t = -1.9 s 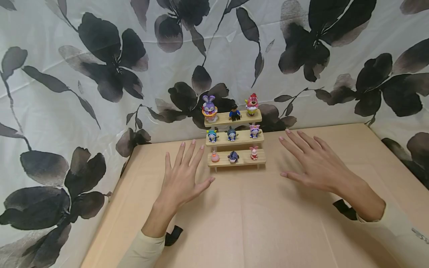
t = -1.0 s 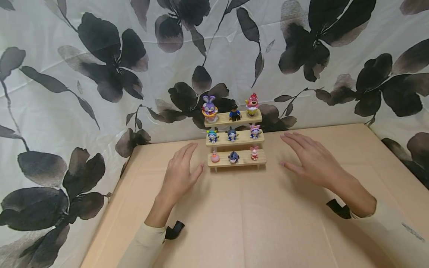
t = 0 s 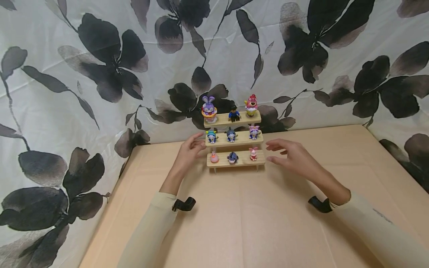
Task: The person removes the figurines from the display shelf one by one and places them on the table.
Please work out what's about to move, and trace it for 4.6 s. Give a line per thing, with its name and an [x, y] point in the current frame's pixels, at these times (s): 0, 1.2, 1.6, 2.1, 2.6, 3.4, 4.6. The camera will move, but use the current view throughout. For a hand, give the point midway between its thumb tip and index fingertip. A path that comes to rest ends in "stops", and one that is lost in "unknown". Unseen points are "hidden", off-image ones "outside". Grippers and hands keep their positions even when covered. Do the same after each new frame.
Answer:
right hand: [267, 151] [255, 152] [253, 153] [252, 154] [251, 155] [251, 156] [255, 161]

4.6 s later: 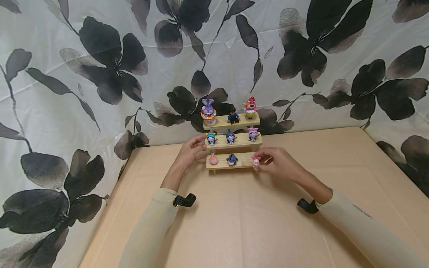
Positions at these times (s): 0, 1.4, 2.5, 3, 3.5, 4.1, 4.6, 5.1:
small pink Piglet figurine: [256, 163] [258, 173] [257, 179] stops
right hand: [254, 164] [256, 175] [255, 181] [255, 183] [255, 184] [254, 183] [255, 181] [253, 172]

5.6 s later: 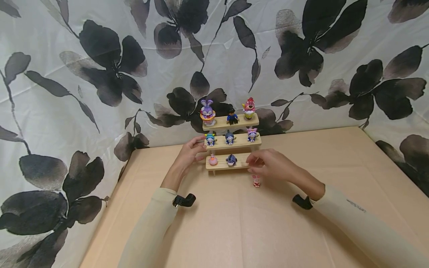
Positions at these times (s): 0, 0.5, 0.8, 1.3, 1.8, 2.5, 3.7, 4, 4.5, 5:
blue-gray Eeyore figurine: [231, 160] [231, 160] [231, 160] [231, 160] [232, 160] [232, 160] [233, 160] [233, 162] [231, 167] [229, 173]
right hand: [247, 168] [245, 163] [241, 160] [231, 159] [229, 160] [229, 160] [231, 161] [230, 163] [229, 168] [227, 175]

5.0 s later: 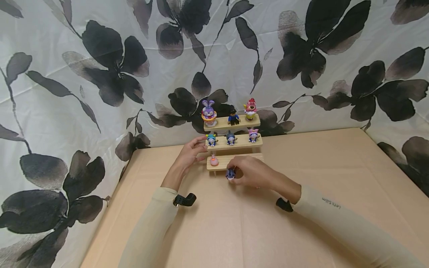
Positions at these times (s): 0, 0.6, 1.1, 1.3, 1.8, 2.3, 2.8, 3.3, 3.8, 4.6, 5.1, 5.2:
blue-gray Eeyore figurine: [231, 174] [233, 182] [235, 183] stops
right hand: [228, 176] [229, 184] [230, 186] [231, 187] [231, 187] [232, 185] [227, 169] [219, 162] [212, 159] [210, 160] stops

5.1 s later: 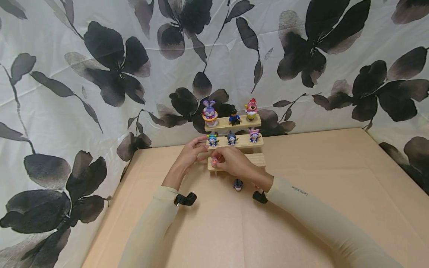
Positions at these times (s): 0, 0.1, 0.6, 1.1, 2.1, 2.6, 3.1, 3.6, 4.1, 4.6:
round pink figurine: [214, 162] [215, 162] [214, 166] [216, 171] [215, 182] [217, 184] stops
right hand: [211, 162] [211, 163] [212, 166] [212, 171] [211, 185] [213, 187] [213, 184] [213, 183] [218, 178] [227, 169]

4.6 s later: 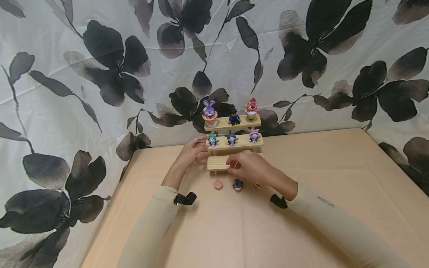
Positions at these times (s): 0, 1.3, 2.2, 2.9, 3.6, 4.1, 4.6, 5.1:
purple figurine with pink bunny ears: [254, 136] [254, 136] [254, 136] [254, 136] [254, 137] [255, 139] [255, 145] [257, 151]
right hand: [227, 169] [247, 146] [252, 133] [252, 134] [251, 135] [253, 137] [253, 144] [254, 152]

